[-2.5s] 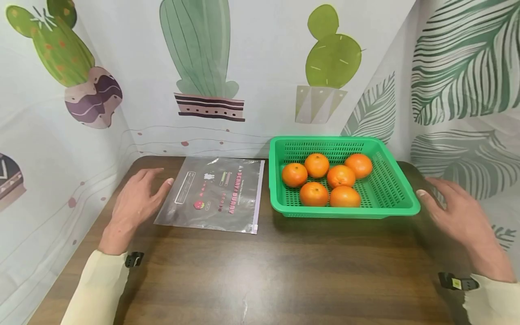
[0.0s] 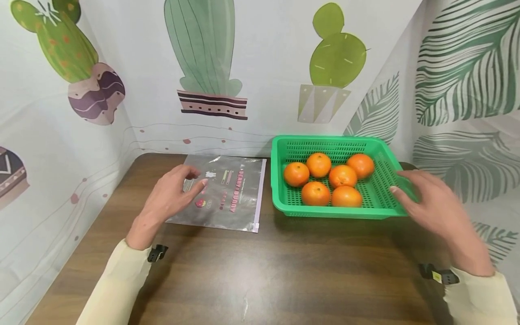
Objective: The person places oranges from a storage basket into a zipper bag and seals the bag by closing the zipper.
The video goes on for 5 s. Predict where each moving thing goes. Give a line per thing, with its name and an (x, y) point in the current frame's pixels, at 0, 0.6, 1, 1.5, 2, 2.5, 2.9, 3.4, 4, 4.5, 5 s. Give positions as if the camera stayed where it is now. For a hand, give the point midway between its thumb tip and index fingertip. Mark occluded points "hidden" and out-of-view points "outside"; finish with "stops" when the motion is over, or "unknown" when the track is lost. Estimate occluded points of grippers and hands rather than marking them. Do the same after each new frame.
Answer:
left hand: (203, 179) (220, 178) (229, 181) (237, 183) (246, 183) (258, 182) (263, 184) (263, 189) (263, 193) stops
right hand: (398, 180) (386, 178) (381, 177) (372, 176) (365, 175) (357, 175) (351, 176) (347, 188) (345, 191) stops

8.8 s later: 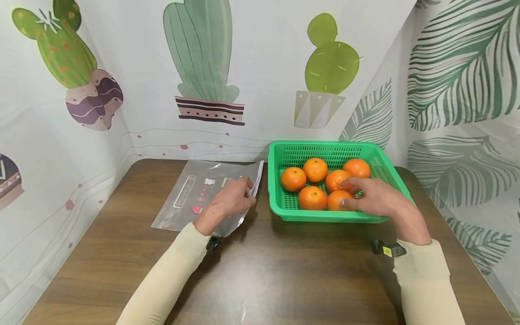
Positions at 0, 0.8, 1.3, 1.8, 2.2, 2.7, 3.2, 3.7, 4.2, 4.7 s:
clear plastic zipper bag with pink print: (212, 197) (218, 199) (226, 204) (235, 208) (242, 214) (245, 219) (249, 220) (253, 222) (254, 219) (254, 207)
left hand: (254, 194) (253, 188) (260, 190) (268, 195) (276, 203) (281, 210) (286, 214) (280, 216) (257, 206) (238, 199)
right hand: (343, 195) (338, 192) (330, 196) (319, 198) (305, 200) (290, 204) (292, 206) (292, 207) (299, 201) (307, 198)

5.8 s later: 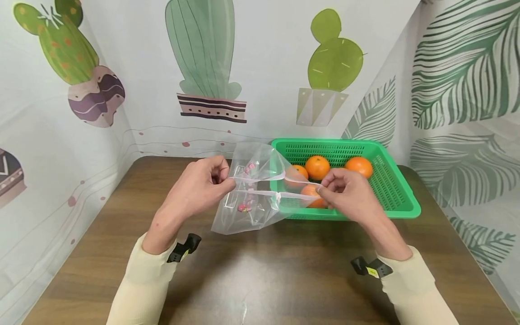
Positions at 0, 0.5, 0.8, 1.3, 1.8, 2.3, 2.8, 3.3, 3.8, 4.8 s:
clear plastic zipper bag with pink print: (258, 190) (259, 198) (257, 203) (244, 216) stops
left hand: (225, 184) (241, 186) (249, 186) stops
right hand: (323, 191) (319, 196) (317, 198) (324, 192) (339, 185) (342, 187) (344, 194) stops

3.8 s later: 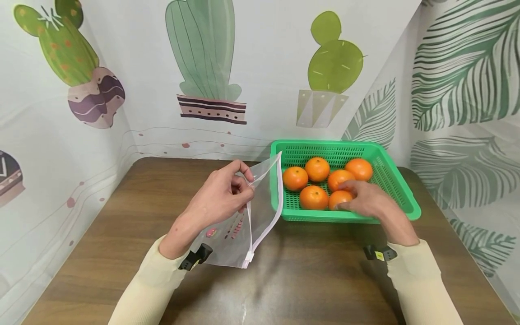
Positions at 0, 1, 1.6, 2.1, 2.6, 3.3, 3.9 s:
orange: (342, 201) (344, 198) (347, 192) (345, 191) (339, 193) (325, 188) (312, 184)
right hand: (339, 197) (342, 194) (344, 185) (341, 185) (334, 189) (322, 183) (308, 178)

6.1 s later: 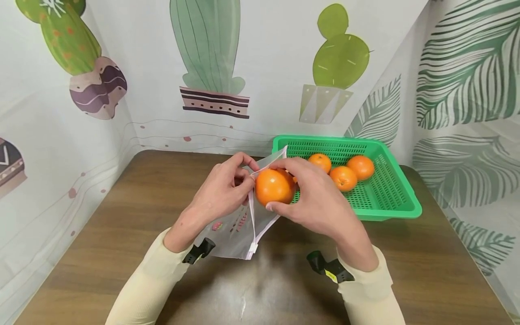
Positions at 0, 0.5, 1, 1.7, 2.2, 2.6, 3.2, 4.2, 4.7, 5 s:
orange: (275, 188) (270, 191) (265, 201) (258, 206) (255, 213) (240, 211) stops
right hand: (270, 189) (267, 191) (262, 202) (258, 208) (259, 210) (259, 207) (267, 206) (301, 193) (312, 184) (315, 182)

